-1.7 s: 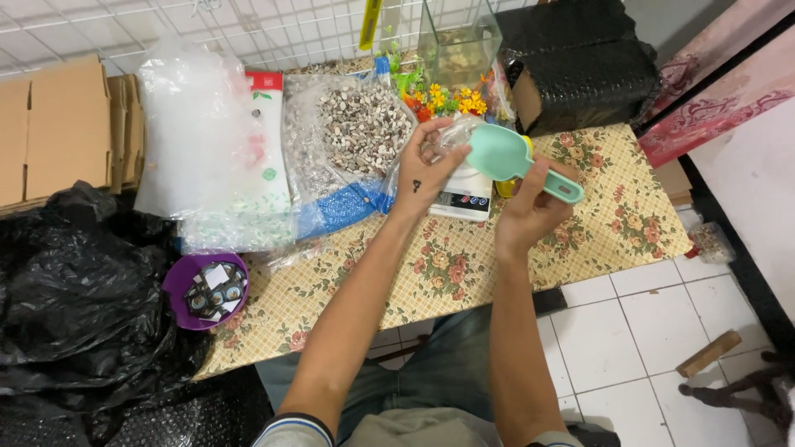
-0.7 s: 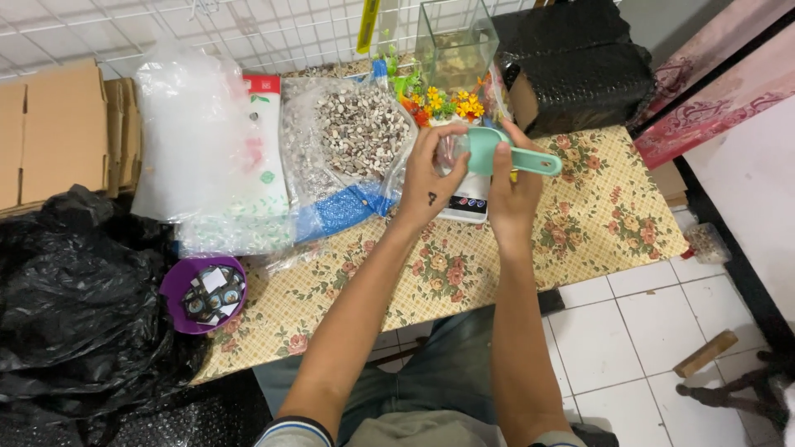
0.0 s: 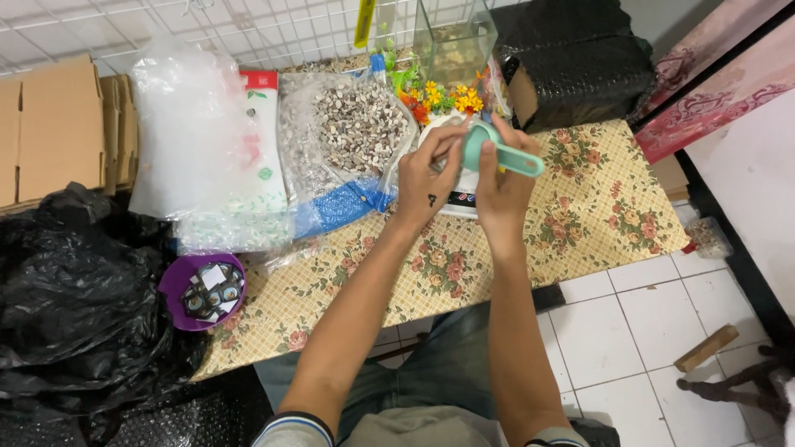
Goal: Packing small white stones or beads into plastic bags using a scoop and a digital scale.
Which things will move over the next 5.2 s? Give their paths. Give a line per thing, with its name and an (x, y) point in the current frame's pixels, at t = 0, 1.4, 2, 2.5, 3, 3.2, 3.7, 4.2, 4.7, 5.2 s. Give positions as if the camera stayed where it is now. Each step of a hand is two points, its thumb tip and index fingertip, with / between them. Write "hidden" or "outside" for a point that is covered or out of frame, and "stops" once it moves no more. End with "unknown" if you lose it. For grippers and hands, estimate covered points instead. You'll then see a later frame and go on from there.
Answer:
mint green plastic scoop: (494, 151) (505, 150) (556, 146) (501, 126) (398, 134) (395, 127) (413, 124) (258, 116) (217, 92) (211, 58)
small clear bag of stones: (452, 147) (462, 144) (456, 138) (423, 139) stops
left hand: (461, 144)/(471, 134) (456, 165)/(460, 120) (433, 146)/(444, 119) (322, 115)/(326, 103) (288, 128)/(294, 113) (283, 127)/(291, 112) (391, 120)/(413, 107) (240, 104)/(252, 88) (214, 112)/(216, 89) (217, 126)/(226, 111)
right hand: (494, 140)/(496, 117) (528, 140)/(515, 157) (601, 149)/(579, 166) (549, 122)/(529, 145) (419, 131)/(408, 137) (399, 137)/(403, 127) (407, 115)/(414, 118) (288, 167)/(279, 88) (232, 116)/(222, 54) (237, 99)/(220, 31)

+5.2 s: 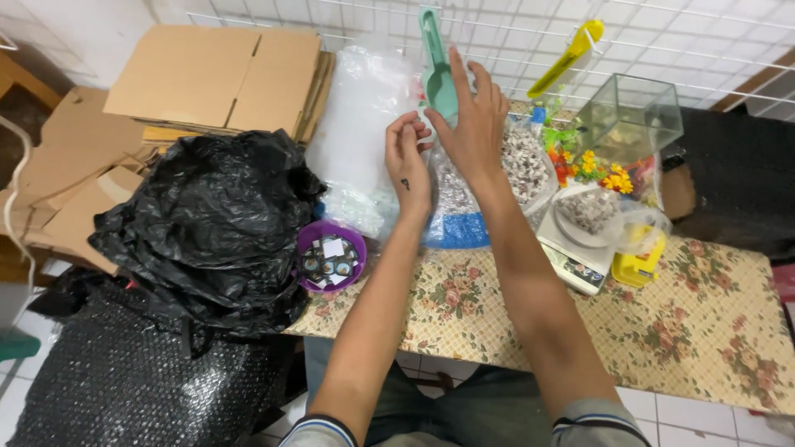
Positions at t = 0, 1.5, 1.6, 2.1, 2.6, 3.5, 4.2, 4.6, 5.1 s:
mint green plastic scoop: (439, 72) (456, 82) stops
small clear bag of stones: (594, 212) (521, 168) (510, 167) (497, 199) (504, 226) (500, 193) (521, 204) (526, 207) (514, 216)
left hand: (408, 126)/(418, 116) (509, 166)/(512, 178) (497, 160)/(502, 173) (479, 137)/(489, 122) (495, 170)/(512, 168) (483, 150)/(483, 136) (522, 192)/(525, 191) (525, 191)/(522, 191) (526, 196)/(528, 201)
right hand: (426, 109)/(452, 52) (574, 159)/(603, 124) (548, 168)/(576, 136) (502, 188)/(500, 191) (495, 219)/(498, 220) (519, 183)/(511, 191) (553, 182)/(573, 145) (590, 182)/(606, 145) (563, 182)/(569, 163)

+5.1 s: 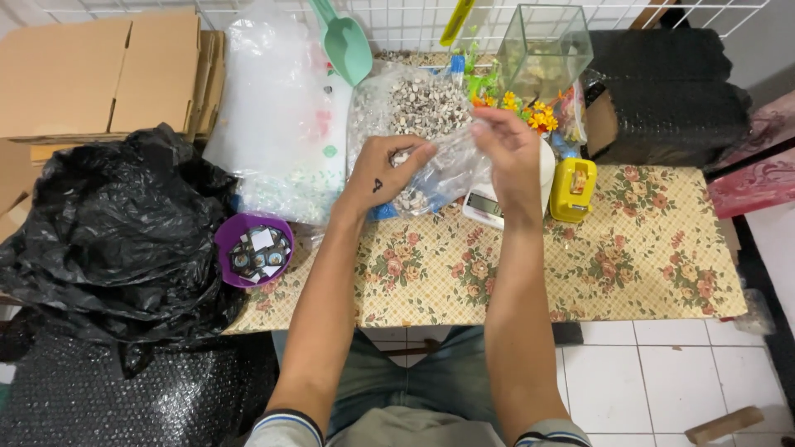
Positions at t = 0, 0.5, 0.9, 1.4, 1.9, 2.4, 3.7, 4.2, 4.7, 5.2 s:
small clear bag of stones: (435, 171) (429, 145) (435, 149) (440, 151) (445, 160) (435, 175) (438, 151) (442, 153) (411, 128) (434, 138)
left hand: (436, 149)/(441, 154) (408, 123)/(416, 138) (455, 171)/(447, 160) (448, 160)/(446, 146) (452, 160)/(454, 155) (444, 159)/(455, 157) (422, 134)/(424, 159) (432, 142)/(423, 167) (376, 110)/(398, 124) (416, 129)/(421, 115)
right hand: (469, 127)/(472, 106) (450, 136)/(478, 94) (469, 122)/(472, 104) (493, 117)/(501, 94) (517, 111)/(531, 101) (467, 118)/(476, 94) (499, 118)/(510, 94) (505, 113)/(501, 116) (400, 152)/(405, 144) (446, 125)/(443, 124)

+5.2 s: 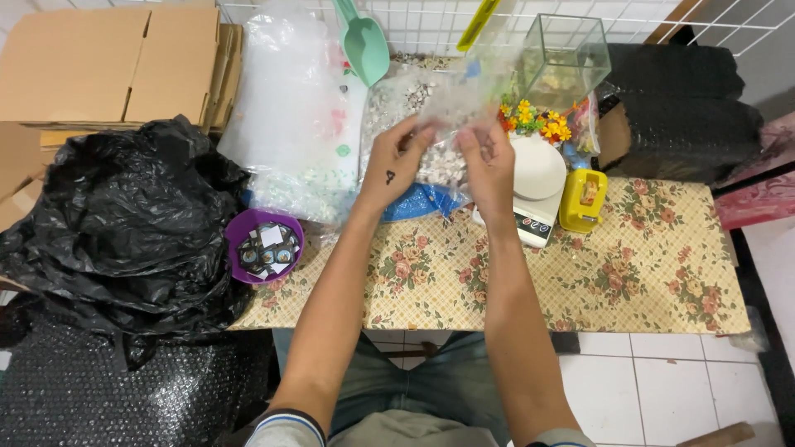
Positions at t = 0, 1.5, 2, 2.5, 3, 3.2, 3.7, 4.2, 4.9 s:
small clear bag of stones: (450, 143) (441, 138) (446, 154) (448, 136) (409, 142) (396, 132) (395, 148) (391, 139) (391, 139)
left hand: (433, 132)/(438, 119) (423, 134)/(421, 117) (427, 142)/(438, 141) (425, 164)/(444, 122) (396, 141)/(395, 121) (364, 140)/(361, 114) (380, 136)/(384, 137) (361, 157)/(369, 145) (26, 259)/(29, 238)
right hand: (462, 130)/(460, 129) (454, 133)/(460, 110) (455, 146)/(463, 129) (470, 149)/(470, 103) (428, 135)/(425, 152) (418, 137)/(417, 128) (406, 150)/(398, 141) (386, 159)/(378, 154) (122, 251)/(102, 235)

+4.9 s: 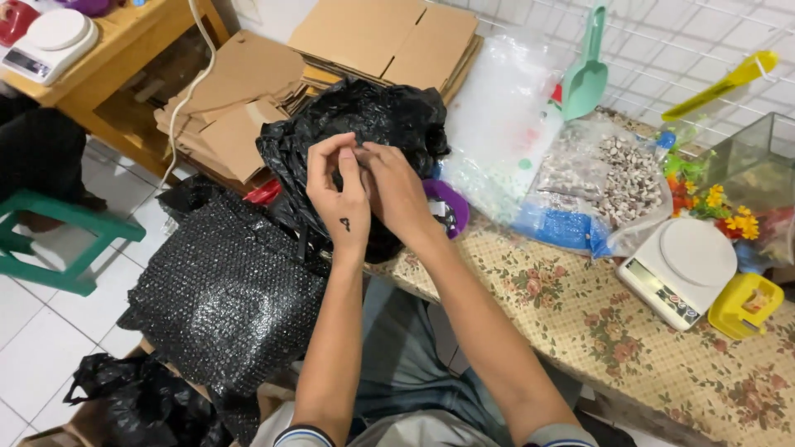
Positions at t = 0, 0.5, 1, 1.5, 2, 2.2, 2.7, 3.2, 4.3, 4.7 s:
small black plastic bag: hidden (370, 130) (460, 87) (617, 122) (616, 168) (629, 170) (627, 166) (677, 148) (657, 172) (625, 162)
left hand: (342, 147)/(351, 134) (319, 150)/(324, 136) (368, 144)/(375, 106) (558, 117)/(565, 99) (584, 117)/(586, 96) (592, 128)/(570, 103) (586, 127)/(607, 133) (665, 212)/(686, 152) (640, 178)/(641, 154) (598, 133)/(601, 110)
right hand: (362, 172)/(355, 154) (369, 145)/(367, 147) (489, 132)/(476, 114) (690, 152)/(690, 132) (651, 165)/(661, 157) (690, 170)/(685, 163) (697, 169)/(694, 160) (701, 181)/(747, 163) (732, 174)/(698, 172) (686, 176)/(714, 155)

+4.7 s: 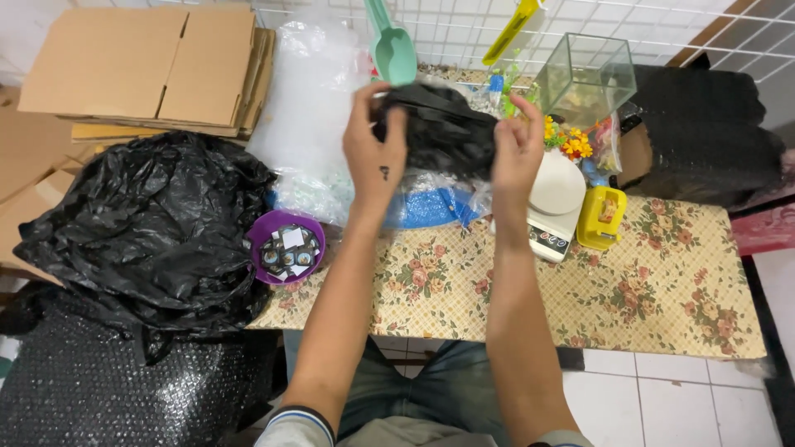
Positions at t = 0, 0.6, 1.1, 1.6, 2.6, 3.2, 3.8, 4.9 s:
small clear bag of stones: (407, 155) (407, 155) (407, 155) (407, 155) (407, 155) (407, 155) (407, 166) (485, 129)
small black plastic bag: (440, 130) (454, 148) (426, 129) (436, 133) (433, 144) (353, 76) (334, 74) (446, 174)
left hand: (401, 110)/(392, 86) (432, 156)/(428, 122) (410, 115)/(398, 80) (419, 122)/(415, 85) (408, 121)/(415, 106) (308, 103)/(273, 83) (325, 105)/(265, 99) (422, 154)/(427, 107)
right hand: (499, 125)/(514, 98) (498, 127)/(495, 119) (460, 141)/(438, 144) (469, 128)/(464, 113) (470, 124)/(472, 117) (416, 146)/(416, 116) (407, 191)/(403, 166) (460, 127)/(488, 110)

